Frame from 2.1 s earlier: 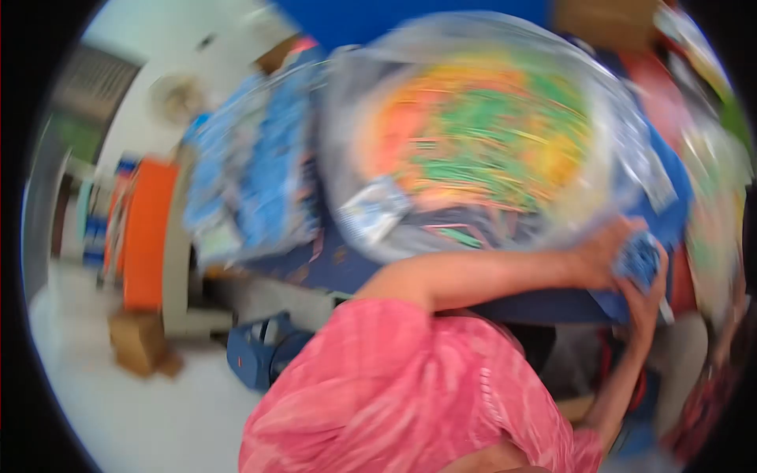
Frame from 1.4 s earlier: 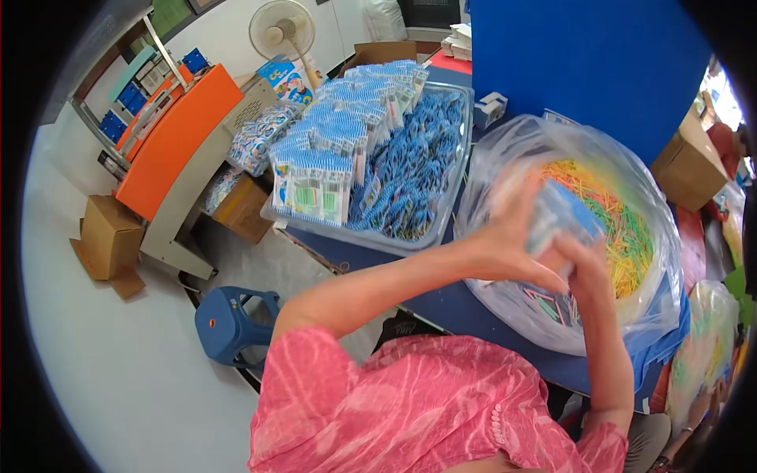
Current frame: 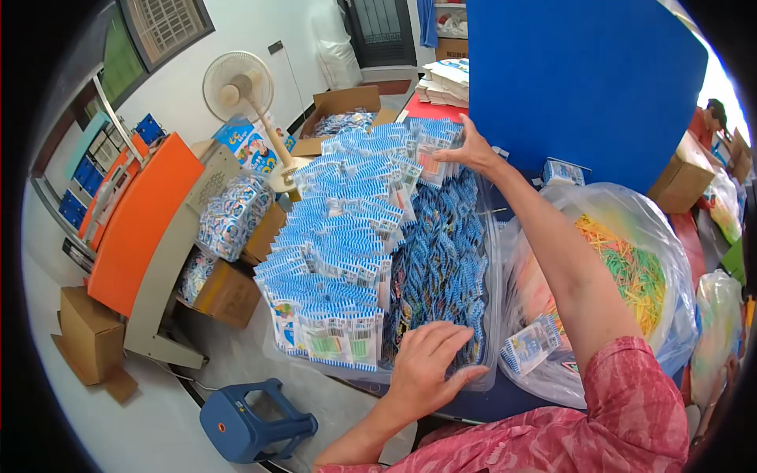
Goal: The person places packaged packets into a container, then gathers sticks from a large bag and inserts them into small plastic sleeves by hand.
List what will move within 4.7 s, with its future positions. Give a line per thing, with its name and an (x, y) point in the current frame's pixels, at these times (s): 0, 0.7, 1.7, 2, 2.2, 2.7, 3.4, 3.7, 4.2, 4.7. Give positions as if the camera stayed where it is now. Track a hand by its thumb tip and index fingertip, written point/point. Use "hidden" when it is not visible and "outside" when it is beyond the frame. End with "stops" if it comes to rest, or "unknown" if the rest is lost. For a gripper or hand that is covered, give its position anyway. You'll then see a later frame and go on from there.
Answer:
bunch of pink sticks: hidden hidden hidden hidden (595, 260) (618, 320) (581, 324) (573, 315) (585, 320) (596, 358)
left hand: (481, 368)/(470, 330) (553, 407)/(566, 399) (564, 383)/(568, 376) (561, 363)/(565, 355) (580, 333)/(580, 325) (620, 333)/(621, 329) (592, 325)/(592, 338) (588, 316)/(586, 324) (592, 325)/(590, 333) (594, 371)/(596, 361)
right hand: (431, 152)/(451, 117) (711, 319)/(732, 281) (562, 272)/(560, 268) (568, 270)/(572, 272) (593, 267)/(599, 269) (617, 326)/(617, 327) (609, 297)/(604, 297) (598, 314)/(596, 314) (616, 294)/(627, 278) (602, 348)/(607, 351)

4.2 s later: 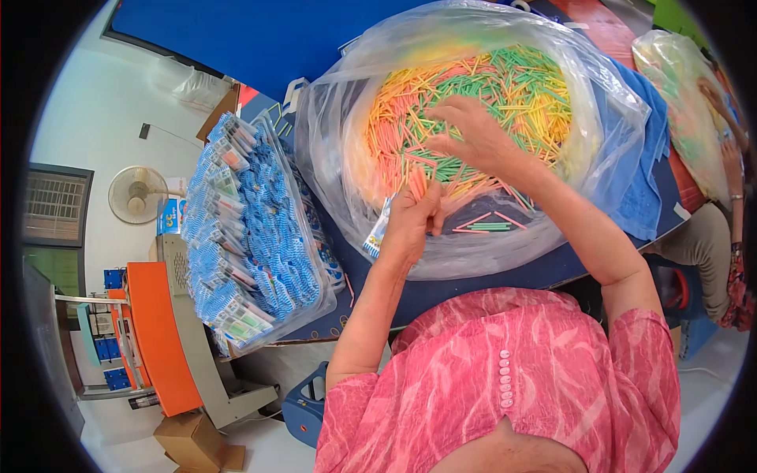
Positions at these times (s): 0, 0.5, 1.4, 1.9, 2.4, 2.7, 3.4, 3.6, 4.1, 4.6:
bunch of pink sticks: (418, 184) (473, 212) (486, 206) (489, 206) (490, 208) (490, 209) (491, 211) (489, 235) (499, 235) (513, 213)
blue-striped clear plastic sleeve: (378, 229) (378, 229) (404, 230) (404, 230) (404, 231) (415, 240) (416, 223) (438, 225) (454, 225) (456, 208)
left hand: (431, 183)/(441, 192) (490, 227)/(488, 213) (380, 217)/(375, 219) (390, 219)/(379, 216) (385, 222)/(376, 221) (404, 228)/(390, 224) (391, 218)/(385, 219) (422, 217)/(422, 219) (437, 218)/(445, 221) (443, 218)/(442, 211)
right hand: (425, 136)/(432, 108) (460, 203)/(482, 199) (481, 186)/(493, 189) (484, 189)/(497, 190) (486, 189)/(500, 192) (488, 190)/(500, 192) (486, 191)/(504, 192) (475, 232)/(499, 216) (479, 234)/(508, 214) (499, 200)/(519, 201)

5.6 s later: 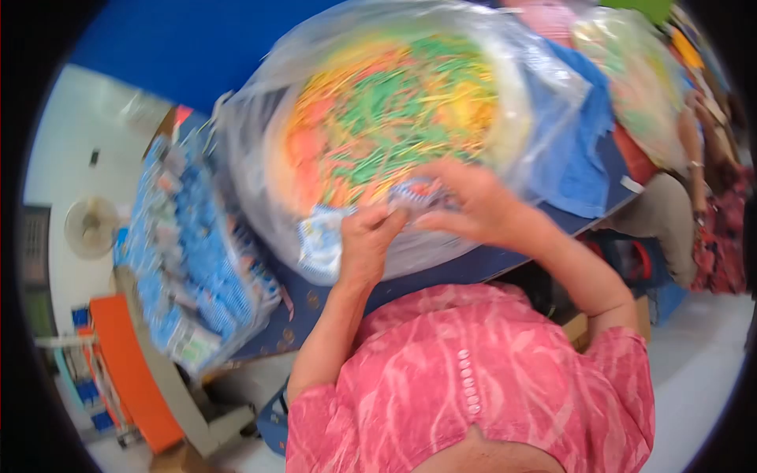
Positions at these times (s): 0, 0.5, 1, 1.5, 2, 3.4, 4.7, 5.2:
bunch of pink sticks: (420, 192) (596, 109) (589, 107) hidden hidden hidden hidden hidden
blue-striped clear plastic sleeve: (416, 195) (600, 102) (581, 107) stops
bunch of pink and yellow sticks: hidden hidden hidden hidden (339, 187) (387, 193) (415, 211) (417, 209)
left hand: (403, 218)/(405, 217) (425, 218)/(425, 193) (385, 233)/(384, 217) (340, 238)/(334, 229) (339, 246)/(333, 236) (417, 196)/(426, 197) (331, 245)/(315, 222) (328, 228)/(331, 228)
right hand: (424, 205)/(423, 183) (610, 96)/(606, 91) (616, 81)/(616, 78) (393, 188)/(388, 184) (347, 196)/(344, 193) (389, 193)/(382, 178) (399, 196)/(413, 195) (400, 190)/(413, 190)

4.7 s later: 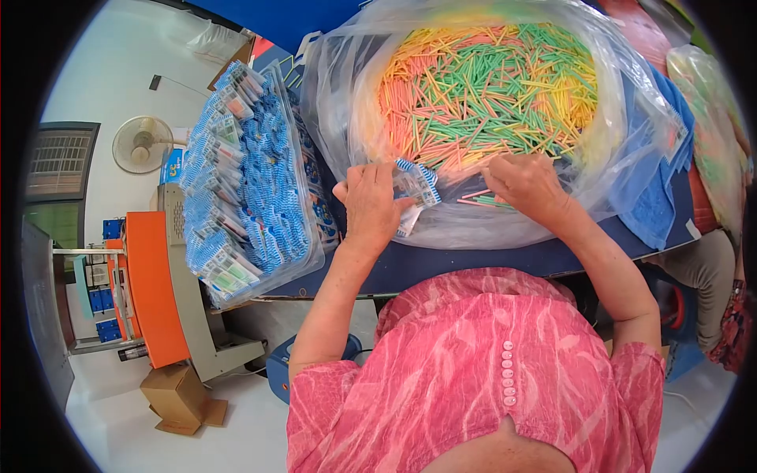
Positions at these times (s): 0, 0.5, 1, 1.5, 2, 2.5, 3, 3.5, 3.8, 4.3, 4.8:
bunch of pink and yellow sticks: (497, 189) (501, 188) (501, 180) (502, 170) (474, 167) (692, 149) hidden hidden hidden (671, 138) (671, 138)
blue-striped clear plastic sleeve: (412, 189) (415, 192) (440, 187) (456, 182) (471, 186) (696, 150) (681, 140) (671, 135) stops
left hand: (407, 202)/(398, 174) (413, 183)/(414, 184) (436, 181)/(442, 180) (449, 187)/(454, 181) (462, 182)/(471, 187) (497, 183)/(504, 163) (412, 180)/(406, 159) (444, 182)/(438, 163) (486, 135)/(482, 119) (535, 128)/(547, 120) (524, 122)/(520, 108)
right hand: (491, 170)/(504, 172) (494, 163)/(507, 167) (498, 180)/(502, 179) (482, 124)/(510, 137) (456, 150)/(483, 147) (711, 155)/(711, 144) (652, 103)/(649, 91) (501, 134)/(499, 126) (520, 127)/(518, 112) (577, 110)/(578, 95) (585, 139)/(588, 129)

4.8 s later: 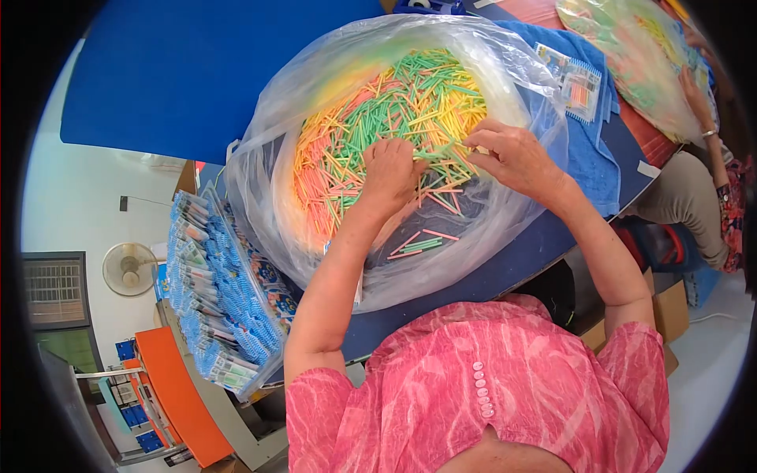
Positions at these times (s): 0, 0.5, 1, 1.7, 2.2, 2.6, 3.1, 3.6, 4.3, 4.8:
bunch of green, yellow and pink sticks: (435, 155) (376, 135) (370, 148) (366, 176) (380, 180) (382, 187) (394, 205) (406, 217) (420, 211) (421, 210)
left hand: (420, 164)/(411, 153) (383, 131)/(385, 141) (384, 137)/(387, 144) (327, 153)/(346, 157) (359, 157)/(384, 148) (365, 163)/(388, 155) (400, 186)/(402, 164) (420, 220)/(404, 202) (333, 272)/(318, 271) (317, 272)/(313, 269)
right hand: (473, 157)/(473, 145) (398, 125)/(395, 107) (364, 143)/(359, 113) (395, 179)/(412, 190) (378, 172)/(384, 161) (396, 209)/(359, 152) (404, 231)/(365, 185) (389, 205)/(394, 191) (419, 214)/(438, 214) (420, 215)/(439, 215)

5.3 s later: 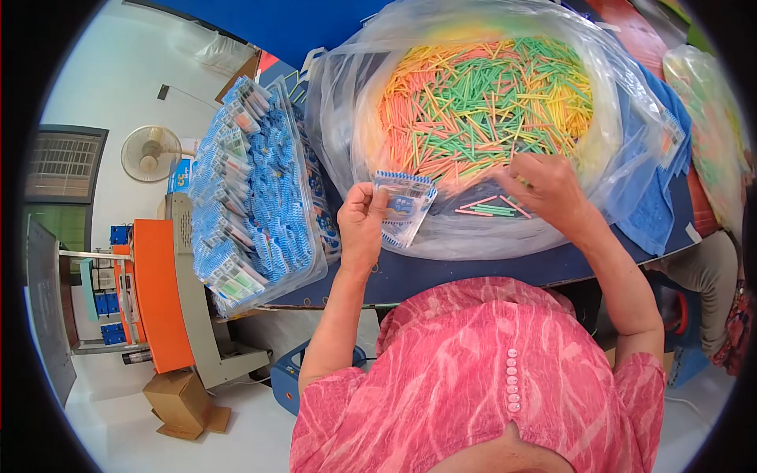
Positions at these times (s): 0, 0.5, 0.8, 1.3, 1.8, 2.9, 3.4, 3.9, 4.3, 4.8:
bunch of green, yellow and pink sticks: (520, 181) (477, 218) (452, 224) (457, 221) (465, 213) (499, 196) (513, 176) (518, 174) (519, 188) (519, 218)
blue-striped clear plastic sleeve: (402, 208) (433, 212) (409, 207) (405, 213) (409, 210) (441, 200) (464, 196) (466, 207) (458, 191) (470, 205)
left hand: (381, 191)/(384, 193) (424, 200)/(421, 194) (413, 201)/(401, 187) (396, 207)/(392, 199) (390, 199)/(384, 189) (431, 193)/(434, 194) (459, 203)/(462, 198) (457, 194)/(466, 200) (453, 196)/(453, 196) (462, 201)/(464, 204)
right hand: (498, 185)/(517, 185) (455, 206)/(456, 192) (432, 215)/(439, 204) (437, 217)/(448, 206) (445, 211)/(457, 197) (480, 186)/(492, 185) (490, 144)/(505, 154) (486, 144)/(505, 163) (490, 155)/(510, 175) (492, 213)/(513, 208)

